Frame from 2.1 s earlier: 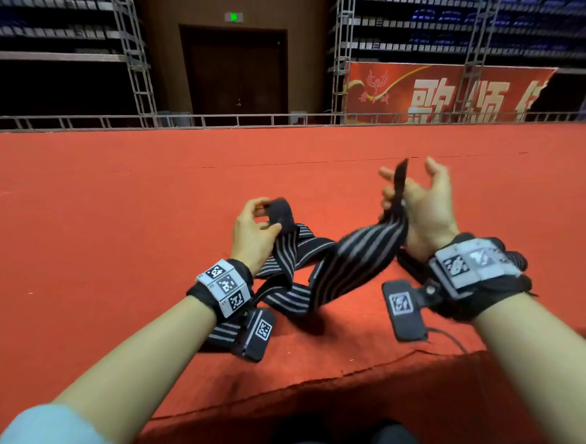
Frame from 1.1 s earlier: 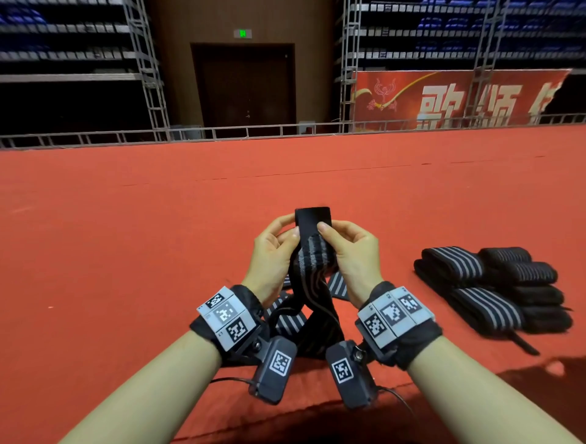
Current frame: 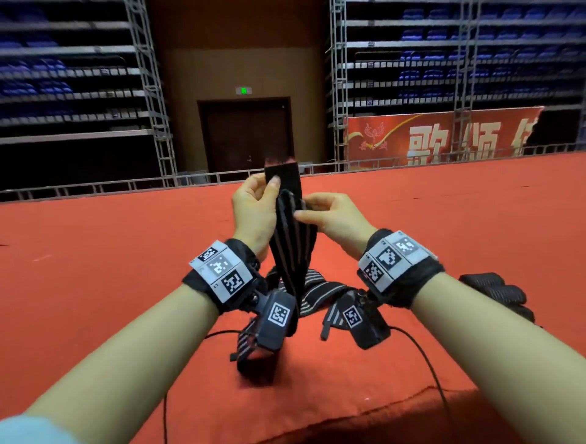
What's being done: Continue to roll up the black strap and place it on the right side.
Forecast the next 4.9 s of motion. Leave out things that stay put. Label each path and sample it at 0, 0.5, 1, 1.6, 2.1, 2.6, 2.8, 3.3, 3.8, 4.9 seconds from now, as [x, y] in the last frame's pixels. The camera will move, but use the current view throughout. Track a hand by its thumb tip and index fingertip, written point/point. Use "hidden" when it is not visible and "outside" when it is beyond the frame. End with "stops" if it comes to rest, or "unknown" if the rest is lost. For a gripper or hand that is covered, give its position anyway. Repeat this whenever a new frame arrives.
black strap with grey stripes: [291, 243] [310, 231] [315, 314] [325, 332] [322, 388] [322, 403] [322, 399] [326, 386] [324, 381] [321, 377]
left hand: [277, 176]/[283, 178] [253, 36]/[262, 39] [300, 170]/[321, 182] [309, 250]/[313, 261] [305, 336]/[312, 337] [305, 347]/[310, 341] [302, 340]/[315, 334] [323, 343]/[329, 344] [311, 336]/[324, 341] [314, 343]/[313, 332]
right hand: [296, 214]/[291, 203] [287, 94]/[283, 83] [318, 195]/[300, 206] [323, 266]/[316, 266] [321, 335]/[312, 332] [326, 347]/[316, 340] [334, 333]/[321, 338] [331, 336]/[331, 317] [330, 332]/[326, 327] [323, 347]/[317, 335]

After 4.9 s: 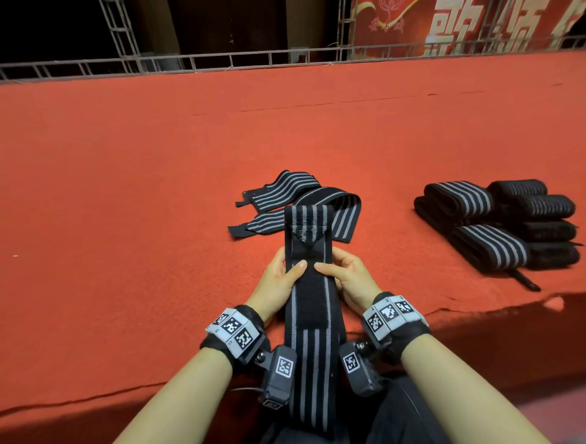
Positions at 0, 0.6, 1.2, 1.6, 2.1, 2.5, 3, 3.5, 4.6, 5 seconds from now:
black strap with grey stripes: [311, 298] [310, 303] [309, 316] [324, 296] [312, 286] [317, 287] [308, 285] [317, 268] [329, 257] [323, 275]
left hand: [305, 261]/[304, 247] [305, 268]/[307, 257] [298, 274]/[297, 269] [311, 254]/[323, 258] [306, 255]/[305, 244] [313, 262]/[307, 245] [290, 268]/[292, 252] [308, 254]/[309, 246] [317, 278]/[316, 263] [304, 249]/[319, 258]
right hand: [315, 266]/[308, 251] [312, 267]/[304, 259] [298, 274]/[293, 277] [336, 247]/[323, 248] [310, 269]/[314, 246] [318, 273]/[319, 252] [327, 253]/[313, 251] [326, 266]/[322, 248] [328, 281]/[328, 252] [327, 282]/[327, 266]

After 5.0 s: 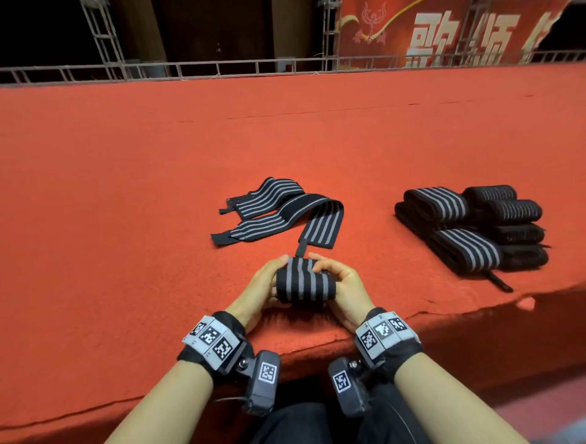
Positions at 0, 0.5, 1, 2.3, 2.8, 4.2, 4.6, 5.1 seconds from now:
black strap with grey stripes: [305, 281] [299, 269] [390, 225] [469, 231] [465, 235] [472, 229] stops
black strap with grey stripes: [288, 208] [288, 208] [288, 208] [288, 208] [288, 208] [265, 218] [299, 210] [273, 211]
left hand: [286, 255]/[301, 264] [286, 267]/[281, 253] [391, 214]/[394, 212] [464, 219]/[443, 229] [472, 233]/[439, 233] [223, 234]/[220, 237] [223, 236]/[214, 239] [210, 229]/[211, 228]
right hand: [309, 288]/[308, 272] [303, 273]/[314, 249] [408, 230]/[413, 217] [489, 221]/[498, 237] [492, 229]/[504, 254] [273, 199]/[266, 197] [237, 214]/[247, 201] [279, 151]/[277, 158]

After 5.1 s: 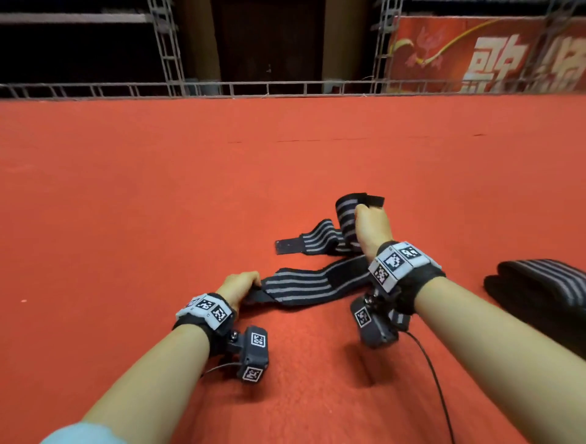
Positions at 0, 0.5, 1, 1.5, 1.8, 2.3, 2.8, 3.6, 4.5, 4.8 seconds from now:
black strap with grey stripes: [330, 265] [373, 309] [372, 330] [320, 318] [324, 320] [412, 316] [440, 306] [430, 374] [440, 374] [468, 377]
left hand: [259, 284]/[261, 286] [253, 288]/[275, 286] [300, 301]/[300, 307] [283, 284]/[280, 298] [279, 281]/[280, 291] [281, 208]/[282, 221] [344, 157]/[348, 173] [372, 218]/[395, 212] [444, 113]/[482, 126] [487, 41]/[506, 57]
right hand: [352, 204]/[346, 210] [463, 182]/[470, 190] [427, 287]/[423, 275] [314, 292]/[333, 281] [333, 279]/[340, 278] [445, 244]/[452, 247] [517, 172]/[486, 192] [430, 242]/[413, 246] [487, 183]/[461, 168] [573, 75]/[546, 54]

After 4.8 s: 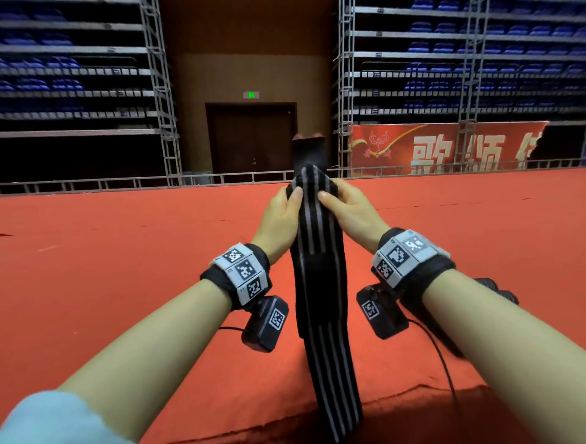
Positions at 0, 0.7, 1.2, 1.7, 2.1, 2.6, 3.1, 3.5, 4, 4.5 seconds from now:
black strap with grey stripes: [321, 284] [316, 335] [318, 338] [316, 335] [315, 352] [316, 374] [317, 383] [317, 386] [325, 379] [326, 372]
left hand: [297, 187]/[310, 188] [299, 272]/[309, 268] [292, 273]/[310, 268] [296, 261]/[309, 263] [306, 308]/[308, 304] [307, 346]/[309, 334] [304, 346]/[309, 338] [305, 352]/[312, 343] [304, 336]/[307, 332] [312, 347]/[320, 343]
right hand: [318, 193]/[312, 189] [320, 280]/[306, 266] [330, 267]/[310, 277] [313, 278]/[309, 272] [314, 304]/[310, 307] [319, 347]/[312, 339] [318, 344]/[312, 343] [324, 336]/[314, 345] [327, 334]/[322, 336] [332, 329]/[327, 334]

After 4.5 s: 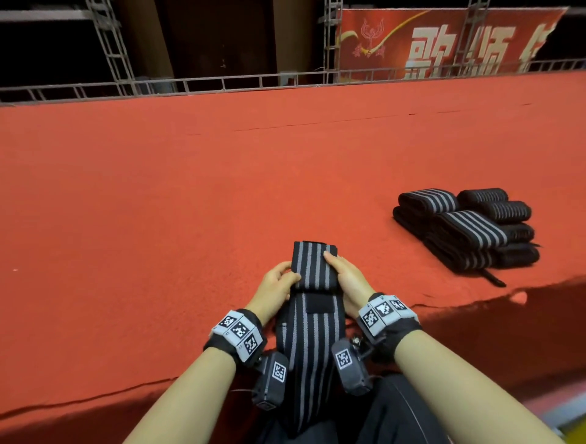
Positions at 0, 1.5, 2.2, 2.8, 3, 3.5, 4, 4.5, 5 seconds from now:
black strap with grey stripes: [313, 298] [312, 294] [302, 301] [311, 287] [309, 288] [319, 280] [313, 282] [342, 237] [472, 192]
left hand: [298, 274]/[307, 268] [304, 275]/[311, 268] [290, 276]/[288, 261] [313, 267]/[312, 270] [307, 269]/[307, 270] [304, 279]/[304, 268] [293, 272]/[297, 259] [344, 234]/[344, 233] [479, 203]/[467, 202]
right hand: [321, 253]/[314, 258] [319, 267]/[308, 265] [314, 257]/[297, 283] [315, 259]/[324, 260] [309, 260]/[318, 262] [321, 282]/[320, 268] [331, 268]/[327, 258] [353, 240]/[353, 231] [484, 189]/[486, 188]

